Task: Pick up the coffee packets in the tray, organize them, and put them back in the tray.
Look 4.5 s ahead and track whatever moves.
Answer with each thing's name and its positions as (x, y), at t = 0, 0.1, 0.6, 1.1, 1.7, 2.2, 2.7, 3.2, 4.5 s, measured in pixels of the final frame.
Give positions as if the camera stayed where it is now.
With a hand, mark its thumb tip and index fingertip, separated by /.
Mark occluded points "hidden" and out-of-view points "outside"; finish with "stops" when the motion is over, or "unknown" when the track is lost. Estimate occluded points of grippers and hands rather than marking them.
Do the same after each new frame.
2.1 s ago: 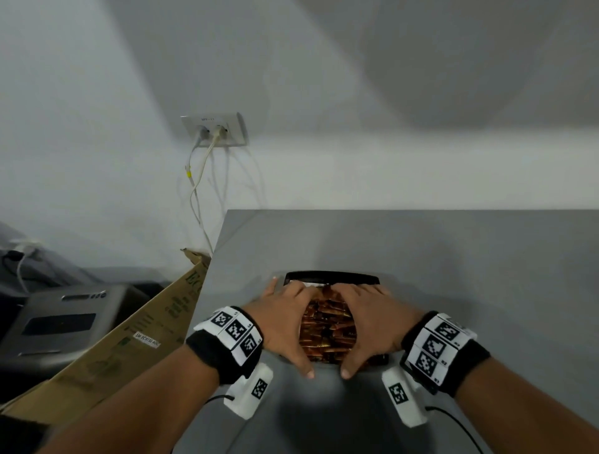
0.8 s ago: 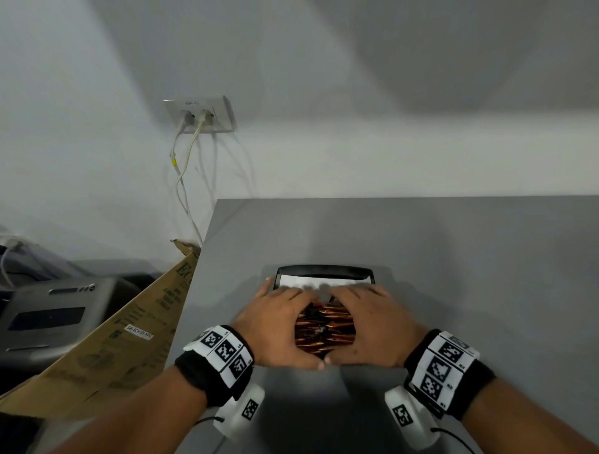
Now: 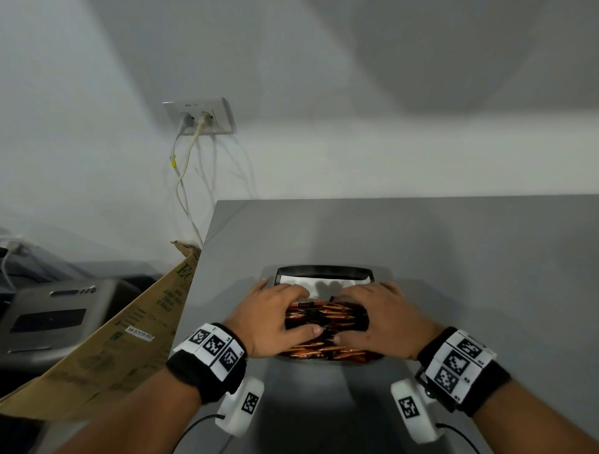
small stack of orange coffee packets: hidden hidden hidden hidden hidden (331, 294) (348, 282) (361, 276) (313, 284)
left hand: (319, 324)/(310, 298) (315, 317)/(307, 293) (298, 307)/(299, 291) (300, 299)/(311, 284) (302, 310)/(310, 300) (316, 298)/(307, 296) (319, 316)/(314, 298) (316, 316)/(318, 293) (307, 250)/(331, 254)
right hand: (333, 335)/(334, 298) (339, 318)/(338, 287) (329, 312)/(335, 295) (339, 300)/(335, 294) (331, 311)/(335, 297) (337, 300)/(336, 294) (350, 292)/(345, 289) (361, 283)/(356, 282) (342, 288)/(312, 267)

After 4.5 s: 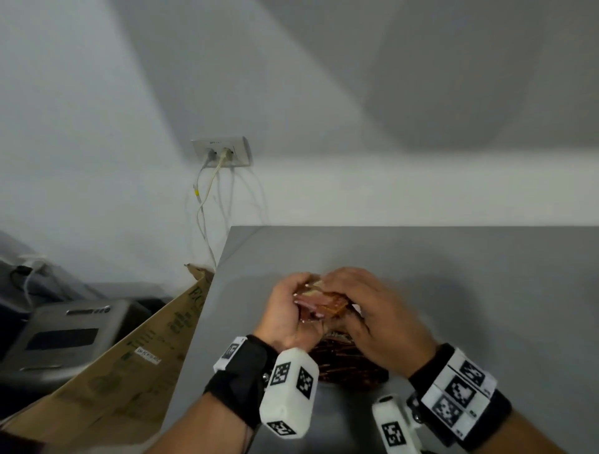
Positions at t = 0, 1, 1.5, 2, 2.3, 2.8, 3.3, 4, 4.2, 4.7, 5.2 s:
small stack of orange coffee packets: (321, 303) (312, 317) (300, 312) (282, 309) (281, 314) (288, 315) (316, 310) (307, 311) (313, 310) (296, 305) (290, 296)
left hand: (315, 271)/(337, 275) (329, 328)/(336, 288) (309, 313)/(320, 282) (292, 316)/(297, 283) (290, 320)/(296, 288) (298, 318)/(300, 291) (332, 307)/(341, 283) (322, 313)/(329, 270) (331, 302)/(332, 270) (312, 298)/(312, 272) (301, 282)/(296, 276)
right hand: (348, 307)/(320, 286) (314, 353)/(324, 315) (307, 305)/(323, 292) (350, 320)/(326, 313) (351, 318)/(333, 314) (360, 278)/(348, 283) (330, 286)/(320, 288) (323, 303)/(336, 269) (326, 305)/(323, 286) (369, 286)/(359, 285) (353, 278)/(356, 278)

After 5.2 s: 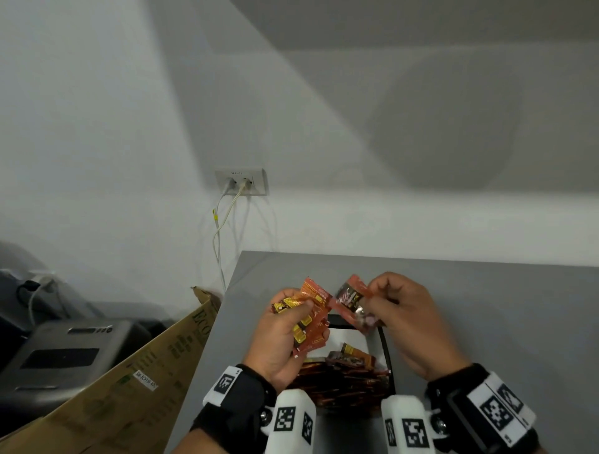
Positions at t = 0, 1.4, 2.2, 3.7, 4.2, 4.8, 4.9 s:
small stack of orange coffee packets: (305, 318) (309, 330) (309, 319) (308, 324) (295, 308) (309, 316) (314, 316)
left hand: (315, 305)/(311, 299) (317, 329)/(320, 301) (324, 313)/(316, 292) (317, 319)/(322, 305) (305, 315)/(297, 288) (319, 321)/(320, 294) (328, 323)/(327, 297)
right hand: (365, 303)/(368, 303) (359, 321)/(357, 313) (362, 330)/(343, 319) (351, 316)/(348, 311) (356, 310)/(354, 294) (350, 309)/(346, 298) (352, 312)/(346, 299)

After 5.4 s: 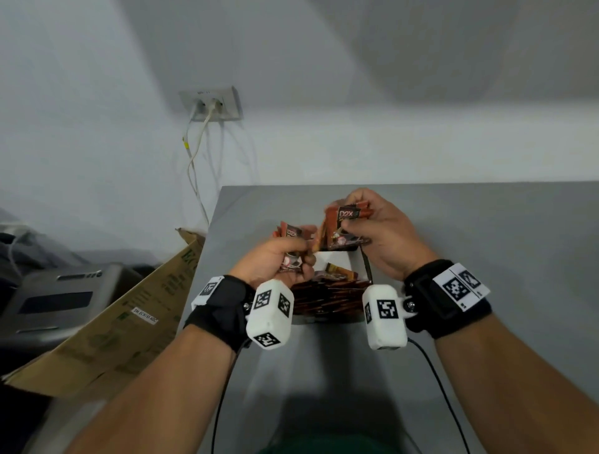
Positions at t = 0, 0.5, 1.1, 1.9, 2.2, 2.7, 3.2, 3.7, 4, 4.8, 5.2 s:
small stack of orange coffee packets: (293, 247) (292, 236) (312, 240) (292, 248) (289, 246) (294, 231) (303, 233) (300, 221) (294, 225) (323, 236) (320, 238)
left hand: (313, 245)/(315, 234) (306, 238)/(310, 215) (320, 247)/(317, 229) (301, 232)/(311, 227) (289, 236)/(303, 220) (291, 229)/(285, 222) (307, 234)/(303, 228) (286, 224)/(297, 219) (298, 227)/(284, 208) (326, 226)/(347, 218) (320, 234)/(335, 227)
right hand: (340, 225)/(343, 209) (335, 223)/(327, 216) (326, 233)/(317, 235) (335, 226)/(326, 227) (347, 219)/(338, 217) (348, 225)/(335, 220) (340, 218)/(330, 217) (360, 211)/(351, 205) (349, 214)/(339, 209) (330, 217)/(330, 199) (306, 280)/(305, 206)

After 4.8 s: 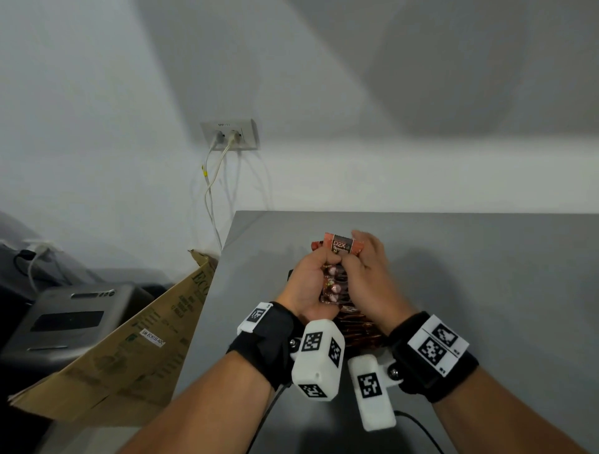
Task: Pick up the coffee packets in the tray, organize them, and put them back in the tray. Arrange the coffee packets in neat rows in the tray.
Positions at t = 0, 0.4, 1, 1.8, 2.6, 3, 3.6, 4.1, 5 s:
small stack of orange coffee packets: (337, 269) (334, 271) (320, 273) (322, 277) (298, 258) (288, 274) (290, 277) (294, 278) (318, 275)
orange and black coffee packet: hidden hidden hidden hidden (333, 246) (353, 273) (354, 275) (354, 274) hidden
left hand: (340, 258)/(361, 251) (334, 267)/(349, 260) (336, 277)/(346, 261) (294, 230)/(349, 255) (317, 262)/(310, 232) (298, 268)/(299, 254) (299, 273)/(303, 262) (299, 280)/(306, 262) (324, 282)/(337, 258)
right hand: (345, 250)/(343, 230) (320, 316)/(319, 239) (318, 306)/(328, 265) (319, 313)/(338, 274) (342, 240)/(333, 234) (359, 262)/(357, 272) (361, 266)/(358, 272) (367, 273)/(363, 271) (352, 254)/(346, 256)

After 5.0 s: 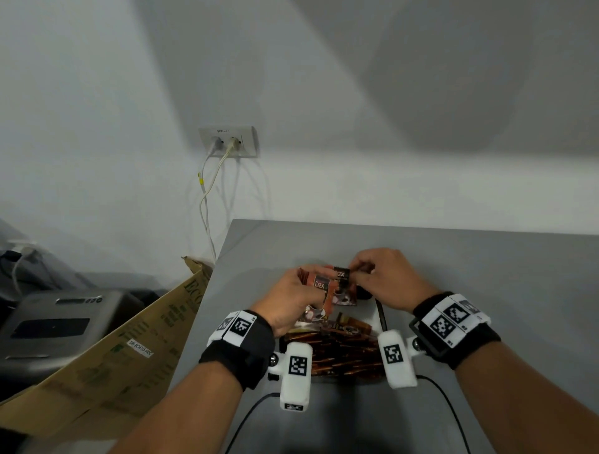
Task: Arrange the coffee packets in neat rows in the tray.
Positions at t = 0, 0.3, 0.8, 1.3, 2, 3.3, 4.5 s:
small stack of orange coffee packets: (317, 297) (312, 286) (314, 289) (304, 293) (296, 305) (283, 298) (285, 301)
orange and black coffee packet: (343, 286) (339, 278) (343, 281) (352, 281) (359, 292) (328, 283) (329, 292)
left hand: (324, 306)/(338, 279) (318, 297)/(335, 273) (319, 301)/(332, 273) (311, 301)/(321, 275) (299, 313)/(312, 289) (294, 295)/(293, 277) (298, 302)/(297, 282)
right hand: (354, 273)/(347, 276) (346, 287)/(344, 270) (348, 287)/(348, 282) (364, 269)/(357, 271) (369, 282)/(363, 285) (348, 272)/(339, 275) (338, 277)/(338, 281)

